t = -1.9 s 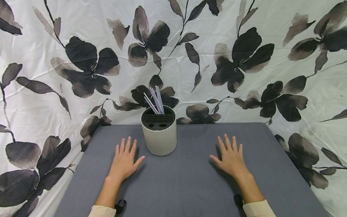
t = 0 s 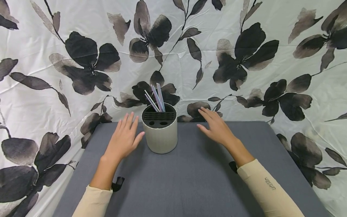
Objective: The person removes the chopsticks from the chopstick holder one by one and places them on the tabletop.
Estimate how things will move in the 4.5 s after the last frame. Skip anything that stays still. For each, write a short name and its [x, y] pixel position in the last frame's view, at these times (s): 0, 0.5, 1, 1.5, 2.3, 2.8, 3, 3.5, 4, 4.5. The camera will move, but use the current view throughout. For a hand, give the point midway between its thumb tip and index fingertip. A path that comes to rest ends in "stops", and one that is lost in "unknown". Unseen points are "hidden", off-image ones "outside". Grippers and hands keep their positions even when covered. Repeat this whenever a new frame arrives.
light blue straw-like chopstick: [162, 99] [162, 99] [162, 99] [162, 99] [165, 98] [172, 87] [178, 80] [201, 85] [202, 117] [199, 132]
left hand: [144, 125] [149, 116] [155, 112] stops
right hand: [202, 118] [187, 106] [174, 99] [168, 100] [168, 95] [178, 81] [185, 75] [207, 81] [210, 105] [204, 124]

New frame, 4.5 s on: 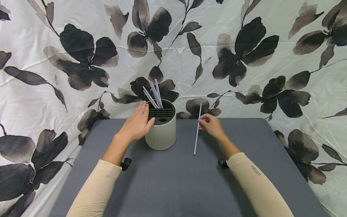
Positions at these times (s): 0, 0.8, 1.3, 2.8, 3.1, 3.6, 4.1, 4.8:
light blue straw-like chopstick: [198, 129] [192, 143] stops
right hand: [203, 121] [196, 133] [195, 135] [187, 111] [180, 105] [168, 98] [163, 97] [163, 96]

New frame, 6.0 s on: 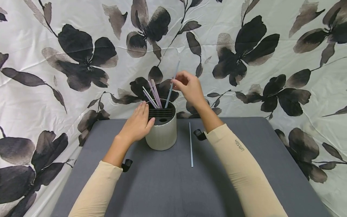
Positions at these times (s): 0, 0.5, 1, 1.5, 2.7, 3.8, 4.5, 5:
light blue straw-like chopstick: [172, 84] [189, 81] [199, 100] [206, 116] [199, 142] [196, 143] stops
right hand: [177, 80] [196, 72] [209, 85] [212, 106] [203, 131] [199, 133] [200, 134] [199, 125]

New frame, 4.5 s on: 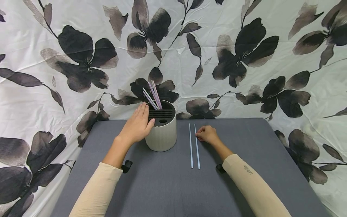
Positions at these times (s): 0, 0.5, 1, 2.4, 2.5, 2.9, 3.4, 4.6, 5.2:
purple straw-like chopstick: [156, 96] [156, 96] [156, 96] [156, 96] [156, 96] [157, 93] [161, 93] [191, 80] [208, 95]
right hand: [201, 135] [199, 127] [190, 112] [159, 93] [160, 93] [161, 93] [164, 93] [198, 71] [216, 86]

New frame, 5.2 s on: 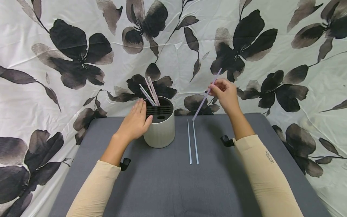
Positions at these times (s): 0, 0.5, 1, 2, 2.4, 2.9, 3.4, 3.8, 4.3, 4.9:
purple straw-like chopstick: [207, 95] [209, 118] [207, 131] [204, 141] [204, 142] [203, 142] [203, 144] stops
right hand: [214, 85] [215, 105] [210, 118] [206, 128] [205, 129] [205, 129] [205, 126] [201, 118] [190, 106] [171, 98]

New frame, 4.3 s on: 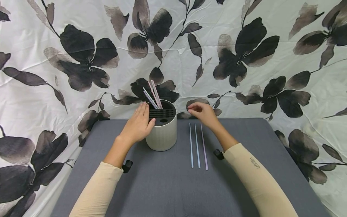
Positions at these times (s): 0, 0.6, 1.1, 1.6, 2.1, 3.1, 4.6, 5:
purple straw-like chopstick: [151, 98] [151, 98] [151, 98] [150, 97] [155, 96] [175, 80] [214, 119] [214, 131]
right hand: [192, 110] [174, 102] [160, 102] [155, 104] [159, 98] [180, 72] [220, 108] [218, 119]

